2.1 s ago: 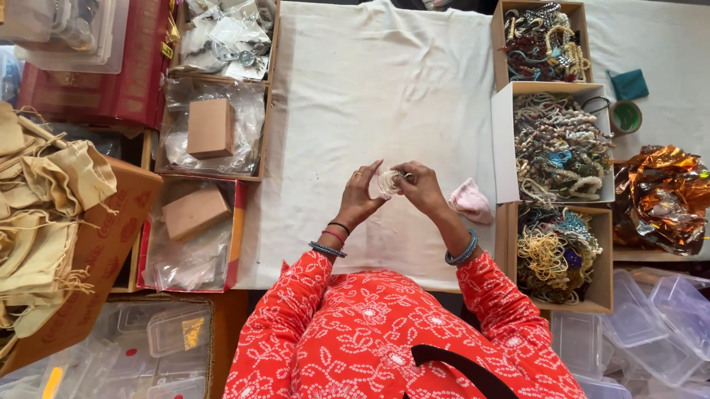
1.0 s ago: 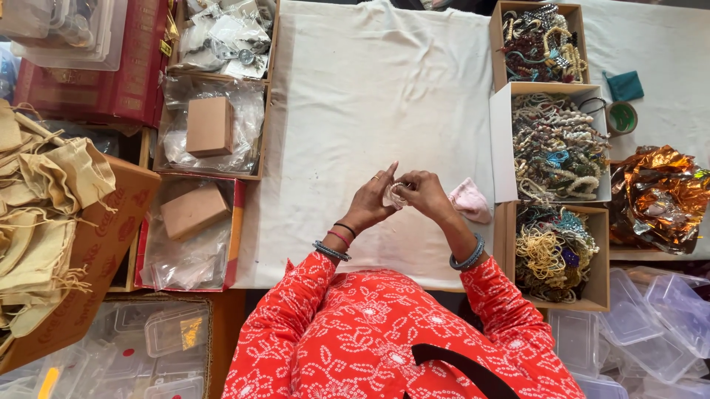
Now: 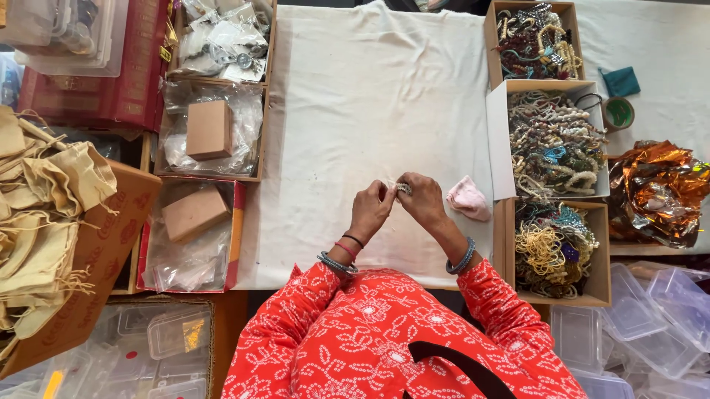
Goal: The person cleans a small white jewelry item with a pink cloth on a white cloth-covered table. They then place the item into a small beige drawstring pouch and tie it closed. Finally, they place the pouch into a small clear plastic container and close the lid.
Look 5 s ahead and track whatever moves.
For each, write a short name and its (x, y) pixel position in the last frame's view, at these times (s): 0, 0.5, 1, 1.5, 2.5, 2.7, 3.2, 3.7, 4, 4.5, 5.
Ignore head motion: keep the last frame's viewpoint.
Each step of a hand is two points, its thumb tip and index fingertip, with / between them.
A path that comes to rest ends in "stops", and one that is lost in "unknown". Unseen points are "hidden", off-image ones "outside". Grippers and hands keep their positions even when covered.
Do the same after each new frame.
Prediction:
small white beaded jewelry: (403, 188) (397, 194) (397, 195) (398, 195) (390, 192) (392, 196) (391, 198) (380, 181) (374, 183) stops
left hand: (395, 185)/(387, 196) (387, 185)/(387, 197) (388, 186)/(388, 200) (388, 186)/(389, 200) (373, 177)/(385, 176) (385, 186)/(392, 187) (387, 188)/(392, 187) (347, 179)/(357, 176) (326, 202)/(332, 195) (241, 269)/(250, 264) outside
right hand: (396, 189)/(399, 185) (395, 196)/(397, 182) (398, 200)/(395, 184) (399, 200)/(402, 178) (419, 178)/(414, 178) (418, 180)/(417, 176) (418, 177)/(416, 174) (395, 184)/(396, 178) (390, 185)/(401, 165) (356, 186)/(358, 185) (6, 244)/(1, 232)

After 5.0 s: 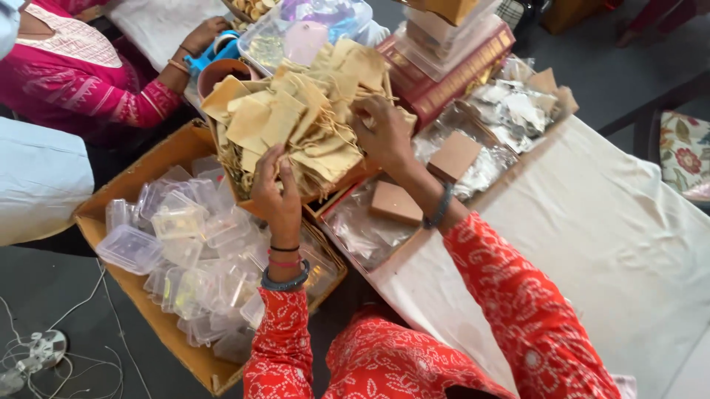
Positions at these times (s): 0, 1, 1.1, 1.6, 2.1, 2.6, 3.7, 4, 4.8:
small white beaded jewelry: (552, 292) (552, 292) (552, 292) (552, 292) (552, 292) (552, 292) (571, 312) (576, 308) hidden
small clear plastic bag: (556, 298) (556, 298) (556, 298) (556, 298) (556, 298) (556, 298) (566, 309) (569, 308) (549, 315)
beige drawstring pouch: hidden (542, 259) (547, 278) (556, 309) (554, 307) (536, 288) (542, 287) (545, 294) (541, 308)
left hand: (287, 161)/(283, 148) (544, 267)/(523, 265) (552, 286)/(529, 282) (542, 305)/(531, 303) (550, 332)/(573, 282) (535, 304)/(543, 277) (542, 304)/(556, 272) (543, 310)/(560, 277) (537, 322)/(560, 296)
right hand: (351, 116)/(354, 106) (542, 277)/(549, 275) (546, 298)/(554, 295) (574, 324)/(575, 319) (565, 312)/(570, 314) (535, 304)/(548, 312) (567, 309)/(574, 310) (583, 322)/(586, 304) (548, 312)/(557, 310)

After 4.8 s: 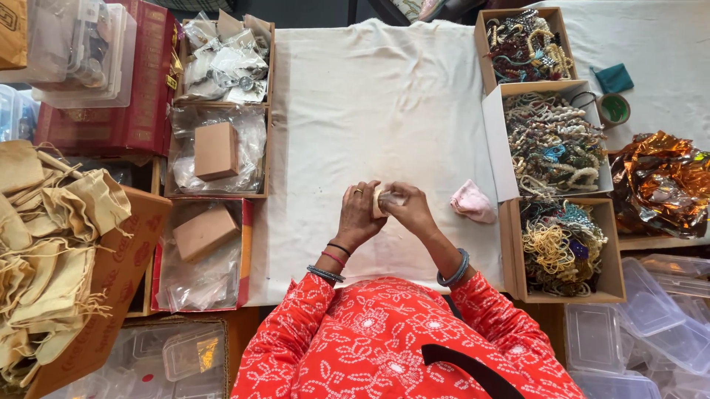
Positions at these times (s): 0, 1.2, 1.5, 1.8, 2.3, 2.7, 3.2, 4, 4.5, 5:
beige drawstring pouch: (378, 202) (385, 201) (383, 206) (386, 215) (389, 208) (391, 208) (440, 204) (420, 217) (405, 204) (395, 203)
left hand: (387, 212)/(378, 182) (389, 212)/(385, 214) (389, 215)/(386, 217) (379, 207)/(379, 205) (374, 198)/(379, 194) (372, 193)/(370, 200) (331, 178)/(338, 177) (399, 213)/(400, 210) (391, 202)/(389, 202) (358, 196)/(355, 196)
right hand: (385, 199)/(388, 192) (391, 208)/(391, 206) (392, 210)/(393, 210) (393, 212)/(392, 209) (407, 209)/(404, 194) (408, 209)/(409, 208) (442, 210)/(440, 210) (443, 201)/(432, 209) (445, 200)/(441, 199) (398, 187)/(400, 181)

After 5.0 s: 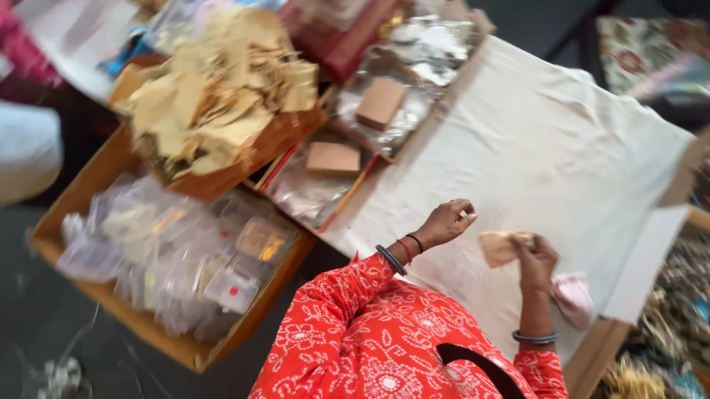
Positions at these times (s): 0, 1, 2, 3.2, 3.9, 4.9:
beige drawstring pouch: (501, 247) (508, 214) (506, 213) (515, 234) (535, 272) (535, 272)
small clear plastic container: hidden hidden hidden (304, 229) (466, 243) (489, 228)
pink cloth: (572, 298) (572, 298) (572, 298) (572, 298) (572, 298) (491, 237)
left hand: (476, 217)/(472, 215) (261, 231)/(246, 217) (212, 228)/(184, 220) (284, 224)/(285, 222) (445, 224)/(451, 208) (480, 229)/(492, 224)
right hand: (513, 236)/(518, 233) (522, 214)/(531, 220) (516, 220)/(525, 224) (532, 246)/(538, 246) (477, 258)/(481, 252) (482, 245)/(500, 235)

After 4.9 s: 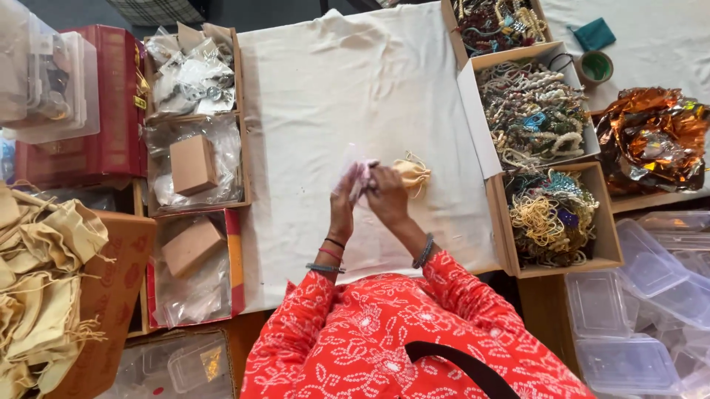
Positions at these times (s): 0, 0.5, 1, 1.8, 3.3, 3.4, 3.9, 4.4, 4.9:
small clear plastic container: (355, 172) (346, 168) (342, 164) (340, 166) (319, 164) (336, 165) (343, 169) (345, 175) (338, 173)
pink cloth: (365, 175) (353, 182) (368, 176) (379, 180) (392, 177) (367, 171) (353, 183) (365, 156) (342, 192)
left hand: (348, 180)/(356, 167) (336, 171)/(350, 163) (342, 171)/(342, 149) (323, 162)/(328, 143) (303, 165)/(305, 154) (319, 165)/(320, 155) (339, 177)/(335, 161) (345, 179)/(347, 163) (334, 177)/(346, 168)
right hand: (364, 187)/(368, 169) (353, 194)/(353, 184) (349, 187)/(347, 165) (374, 191)/(370, 185) (398, 174)/(394, 166) (372, 188)/(367, 177) (360, 187)/(351, 180) (368, 164)/(363, 147) (346, 205)/(335, 193)

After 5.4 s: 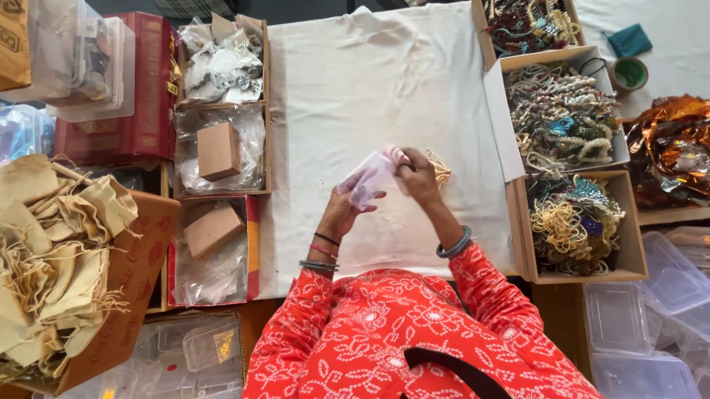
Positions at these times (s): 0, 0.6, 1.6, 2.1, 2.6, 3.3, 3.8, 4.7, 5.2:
small clear plastic container: (368, 180) (365, 187) (369, 185) (364, 197) (374, 199) (385, 193) (400, 198) (376, 183) (379, 178)
pink cloth: (397, 161) (410, 178) (370, 191) (379, 177) (385, 193) (407, 178) (426, 182) (393, 208) (430, 201)
left hand: (367, 188)/(371, 167) (373, 222)/(349, 172) (371, 206)/(345, 181) (364, 204)/(340, 192) (380, 211)/(370, 197) (381, 203)/(374, 188) (398, 205)/(399, 200) (366, 186)/(389, 184) (370, 183)/(372, 172)
right hand: (396, 163)/(396, 146) (413, 184)/(410, 170) (370, 197)/(363, 184) (375, 183)/(374, 170) (392, 204)/(383, 193) (411, 176)/(405, 169) (419, 181)/(422, 175) (393, 218)/(396, 202) (420, 210)/(420, 201)

